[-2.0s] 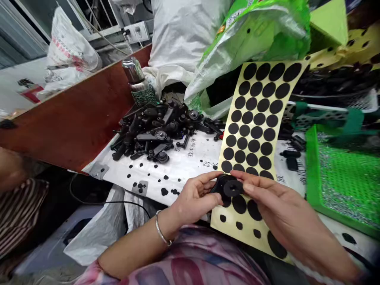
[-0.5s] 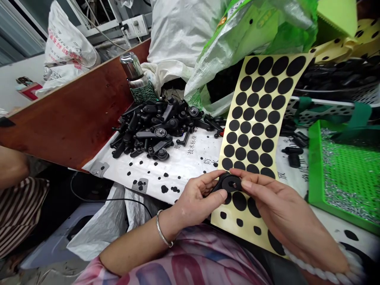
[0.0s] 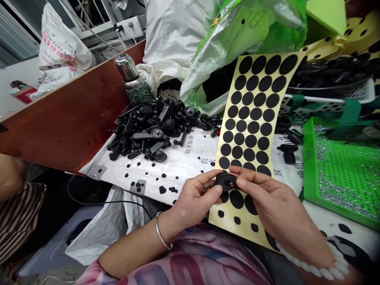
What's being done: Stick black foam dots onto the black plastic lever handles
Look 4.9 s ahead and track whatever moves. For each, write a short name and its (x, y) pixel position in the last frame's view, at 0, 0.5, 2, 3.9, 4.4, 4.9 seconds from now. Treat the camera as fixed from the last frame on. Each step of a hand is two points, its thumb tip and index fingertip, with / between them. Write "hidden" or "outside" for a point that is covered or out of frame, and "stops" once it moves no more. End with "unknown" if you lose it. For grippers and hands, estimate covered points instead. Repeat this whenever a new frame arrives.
black plastic lever handle: (220, 182) (221, 182) (243, 208) (187, 163) stops
black plastic lever handle: hidden hidden hidden (151, 137) (170, 136) (212, 177)
black foam dot: hidden hidden (278, 237) hidden hidden (267, 164)
left hand: (229, 189)/(226, 171) (227, 189)/(223, 171) (277, 221)/(260, 203) (165, 145)/(159, 148) (169, 140)/(170, 131) (216, 172)/(220, 168)
right hand: (234, 177)/(234, 181) (237, 178)/(238, 183) (281, 222)/(272, 213) unknown

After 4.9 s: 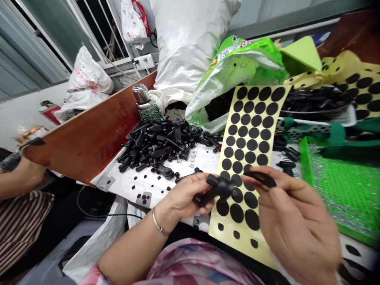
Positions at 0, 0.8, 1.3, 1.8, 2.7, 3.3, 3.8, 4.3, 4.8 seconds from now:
black plastic lever handle: (215, 189) (224, 202) (224, 202) (223, 204) (226, 201) (220, 203) (217, 209) (204, 196) (188, 187)
black foam dot: (260, 178) (264, 175) (238, 203) (234, 202) (233, 200) (227, 197) (221, 202) (209, 193) hidden
left hand: (217, 184)/(222, 182) (237, 207)/(232, 186) (236, 220)/(233, 185) (237, 222)/(232, 187) (234, 207)/(232, 187) (223, 194)/(229, 188) (219, 190)/(228, 195) (209, 197)/(211, 185) (244, 228)/(250, 206)
right hand: (272, 194)/(264, 191) (273, 178)/(267, 178) (242, 192)/(239, 196) (238, 192)/(235, 195) (236, 191)/(240, 202) (249, 178)/(250, 176) (229, 192)/(227, 201) (242, 211)/(233, 204) (275, 224)/(266, 215)

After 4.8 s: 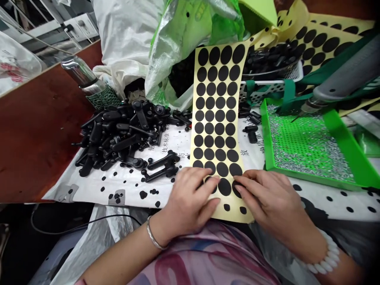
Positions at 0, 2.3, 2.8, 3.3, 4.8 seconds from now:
black plastic lever handle: hidden (87, 132) (111, 153) (159, 166) (185, 176)
black foam dot: (237, 188) hidden hidden (201, 174) (187, 173)
left hand: (215, 199)/(219, 177) (85, 137)/(90, 135) (109, 155)/(106, 149) (155, 169)/(151, 154) (189, 185)/(186, 160)

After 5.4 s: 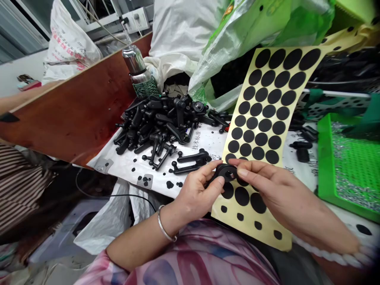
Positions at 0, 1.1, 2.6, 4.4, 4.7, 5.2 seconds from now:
black plastic lever handle: (218, 174) (222, 176) (195, 160) hidden hidden hidden
black plastic lever handle: hidden hidden hidden (193, 158) (210, 167) (210, 172)
black foam dot: hidden hidden (259, 202) (226, 172) stops
left hand: (224, 179)/(223, 162) (228, 175)/(227, 167) (253, 220)/(253, 191) (198, 165)/(194, 147) (215, 179)/(217, 154) (217, 187)/(217, 156)
right hand: (233, 166)/(230, 168) (233, 165)/(234, 167) (265, 201)/(258, 194) (236, 168)/(227, 165) (237, 163)/(227, 163) (234, 166)/(227, 165)

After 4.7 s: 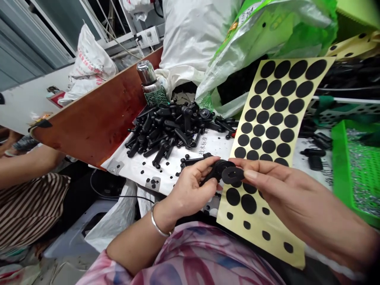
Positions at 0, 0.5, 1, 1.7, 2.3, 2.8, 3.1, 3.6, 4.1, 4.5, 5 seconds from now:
black plastic lever handle: (216, 171) (216, 176) (217, 176) (220, 176) (217, 177) (171, 152) (194, 155) (196, 154) (189, 151) stops
black foam dot: (233, 176) (231, 176) (229, 176) (227, 175) (221, 175) (175, 150) (180, 150) (189, 149) (197, 149) stops
black foam dot: (249, 203) (249, 203) (249, 203) (249, 203) (249, 203) (249, 203) (249, 203) (249, 203) (250, 204) (250, 214) (260, 207)
left hand: (221, 183)/(223, 159) (223, 191)/(223, 161) (227, 183)/(228, 164) (225, 182)/(225, 164) (219, 169)/(220, 166) (173, 151)/(171, 143) (203, 164)/(201, 146) (207, 171)/(198, 146) (251, 225)/(251, 190) (252, 225)/(248, 188) (243, 217)/(252, 204)
right hand: (241, 167)/(232, 168) (239, 170)/(233, 170) (235, 169)/(229, 170) (239, 170)/(237, 175) (226, 173)/(226, 172) (257, 192)/(250, 180) (295, 208)/(286, 197) (257, 200)/(249, 196) (254, 194)/(252, 201) (267, 227)/(255, 226) (266, 201)/(266, 209)

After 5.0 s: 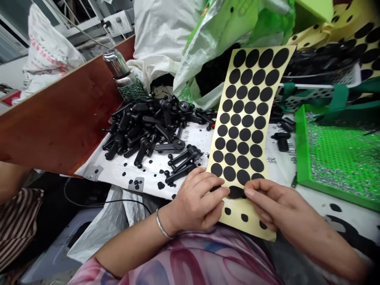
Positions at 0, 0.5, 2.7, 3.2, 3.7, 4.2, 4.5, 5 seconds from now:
black plastic lever handle: hidden hidden (176, 135) (207, 151) (210, 166) (206, 172) (206, 170) (208, 167)
black foam dot: (236, 192) (229, 187) (239, 172) (238, 160) (229, 166) (218, 167) (217, 166) (218, 164)
left hand: (222, 204)/(230, 190) (226, 205)/(231, 191) (179, 140)/(178, 131) (213, 156)/(205, 164) (223, 178)/(220, 153) (218, 185)/(220, 154) (216, 175)/(219, 154) (214, 170)/(216, 154)
right hand: (242, 185)/(243, 193) (235, 186)/(236, 195) (255, 173)/(245, 166) (253, 155)/(237, 151) (243, 157)/(229, 153) (230, 159)/(224, 159) (225, 159)/(220, 157) (226, 159)/(221, 158)

